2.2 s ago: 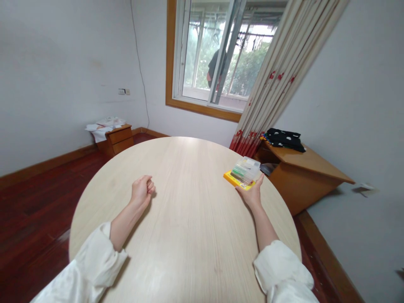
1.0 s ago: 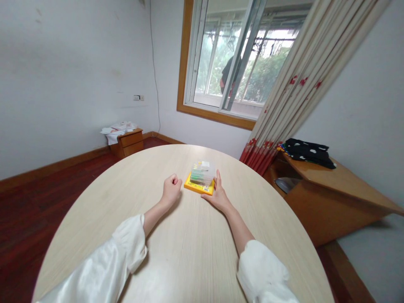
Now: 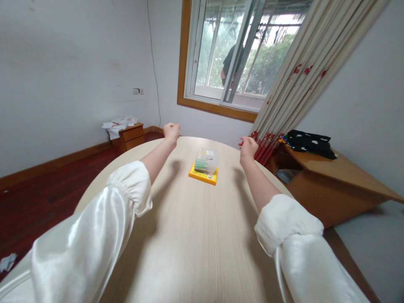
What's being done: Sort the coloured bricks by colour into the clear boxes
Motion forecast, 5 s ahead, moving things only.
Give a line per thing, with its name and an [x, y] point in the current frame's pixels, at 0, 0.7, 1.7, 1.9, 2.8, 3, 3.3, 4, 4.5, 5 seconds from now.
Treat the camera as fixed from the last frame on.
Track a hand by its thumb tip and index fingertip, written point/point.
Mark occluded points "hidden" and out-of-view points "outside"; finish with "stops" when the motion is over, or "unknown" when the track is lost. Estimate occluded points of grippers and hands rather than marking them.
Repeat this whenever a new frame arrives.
small clear box with label: [209, 154] [214, 151] [188, 204] [191, 205] [198, 204] [198, 204] [185, 193] [226, 184] [233, 186] [231, 189]
left hand: [178, 126]/[176, 127] [188, 173]/[183, 176] [186, 194]/[195, 202] [188, 192]/[199, 206] [197, 213]/[200, 199] [196, 214]/[198, 198] [179, 184]/[187, 189] [176, 186]/[184, 189] [171, 184]/[176, 187] [173, 182]/[178, 186]
right hand: [244, 138]/[241, 139] [209, 155]/[210, 142] [192, 209]/[187, 195] [200, 203]/[193, 197] [207, 195]/[203, 188] [207, 196]/[203, 187] [206, 199]/[214, 183] [228, 192]/[226, 191] [235, 197]/[233, 194] [209, 166]/[214, 147]

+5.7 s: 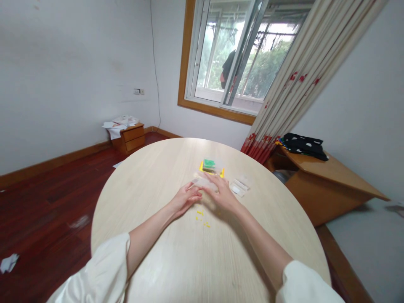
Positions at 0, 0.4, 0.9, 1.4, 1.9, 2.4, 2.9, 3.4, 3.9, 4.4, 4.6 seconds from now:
clear box (pale yellow bricks): [204, 181] [198, 191] [199, 191] [202, 196] [200, 190] [200, 193] [205, 200] [196, 187] [196, 187] [200, 190] [195, 185]
left hand: [200, 189]/[200, 183] [203, 195]/[202, 187] [203, 195]/[201, 188] [203, 197]/[200, 187] [203, 200]/[199, 175] [197, 208]/[206, 182] [199, 213]/[213, 193] [196, 196]/[192, 175] [195, 190]/[188, 178] [196, 193]/[191, 178] [191, 186]/[184, 174]
right hand: [203, 186]/[202, 172] [202, 198]/[200, 188] [204, 197]/[198, 191] [211, 193]/[204, 196] [218, 191]/[212, 191] [222, 190]/[216, 193] [223, 189]/[216, 187] [223, 189]/[221, 181] [222, 192]/[218, 183] [211, 196]/[208, 196] [216, 194]/[212, 188]

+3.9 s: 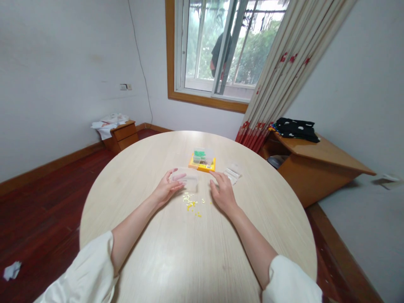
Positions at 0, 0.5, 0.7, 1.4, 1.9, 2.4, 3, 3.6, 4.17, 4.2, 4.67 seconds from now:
clear box (pale yellow bricks): [186, 179] [190, 181] [185, 177] [166, 168] stops
clear box (green bricks): [202, 155] [202, 155] [202, 155] [202, 155] [202, 159] [206, 179] [191, 187] [192, 183] [192, 189] stops
left hand: [184, 183]/[177, 171] [185, 184]/[181, 171] [181, 179]/[174, 168] [164, 173]/[159, 168] [162, 172]/[149, 169] [178, 174]/[174, 172] [198, 191]/[192, 185] [194, 193]/[193, 173] [194, 201]/[197, 175] [194, 201]/[198, 176] [193, 201]/[198, 179]
right hand: [212, 181]/[208, 173] [201, 187]/[199, 186] [207, 184]/[202, 179] [203, 161]/[207, 144] [201, 164]/[206, 152] [208, 185]/[207, 173] [195, 194]/[191, 184] [210, 184]/[204, 183] [208, 185]/[203, 189] [208, 185]/[203, 189] [211, 183]/[205, 182]

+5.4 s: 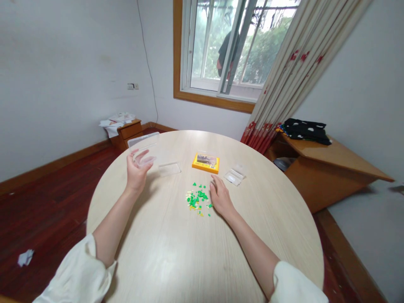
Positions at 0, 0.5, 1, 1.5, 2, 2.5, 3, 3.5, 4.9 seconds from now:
clear box (green bricks): [144, 149] [143, 170] stops
clear box (brown bricks): [206, 160] [206, 160] [206, 160] [206, 160] [204, 159] [191, 167] [175, 181] [178, 188] [189, 184]
left hand: [153, 163]/[140, 153] [139, 172]/[135, 167] unknown
right hand: [211, 184]/[210, 175] [206, 188]/[203, 178] [205, 188]/[203, 179] [201, 192]/[199, 181] [204, 164]/[208, 151] [192, 172]/[196, 159] [181, 190]/[181, 177] [192, 185]/[187, 181] [206, 184]/[202, 177]

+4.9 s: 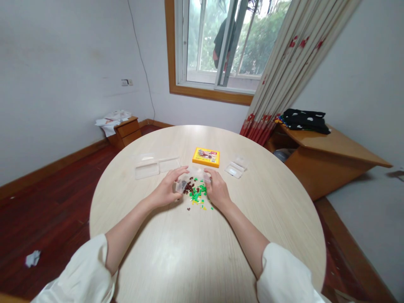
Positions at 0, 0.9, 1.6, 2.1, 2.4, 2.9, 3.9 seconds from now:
yellow plastic case: [206, 157] [206, 157] [206, 157] [206, 157] [203, 156] [205, 161] [217, 164]
clear box (brown bricks): [191, 178] [189, 168] [170, 159] [166, 156] [170, 156] stops
left hand: [178, 192]/[189, 173] [171, 172]/[170, 159] [156, 173]/[156, 177] [155, 175]/[155, 178] [153, 173]/[156, 176] [154, 173]/[158, 173] [165, 170]/[167, 168]
right hand: [207, 178]/[203, 172] [201, 178]/[199, 179] [192, 167]/[190, 169] [187, 165]/[186, 167] [198, 164]/[202, 152] [205, 169]/[210, 159] [214, 173]/[226, 162]

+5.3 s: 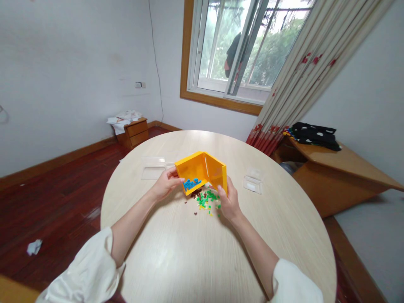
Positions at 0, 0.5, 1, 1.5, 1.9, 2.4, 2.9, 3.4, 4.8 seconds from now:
yellow plastic case: [202, 173] [206, 170] [208, 173] [210, 171] [211, 169] [215, 167] [236, 161] [226, 166] [222, 166]
left hand: [186, 181]/[189, 169] [189, 183]/[190, 173] [188, 184]/[192, 175] [187, 177]/[187, 170] [187, 176]/[186, 167] [189, 177]/[189, 170] [175, 169]/[175, 170] [178, 173]/[180, 173] [181, 176]/[181, 168]
right hand: [216, 186]/[213, 175] [222, 184]/[218, 182] [225, 182]/[221, 177] [234, 178]/[229, 179] [233, 175]/[233, 173] [229, 176]/[223, 183] [249, 161]/[246, 166] [235, 163]/[234, 167] [232, 181]/[233, 181]

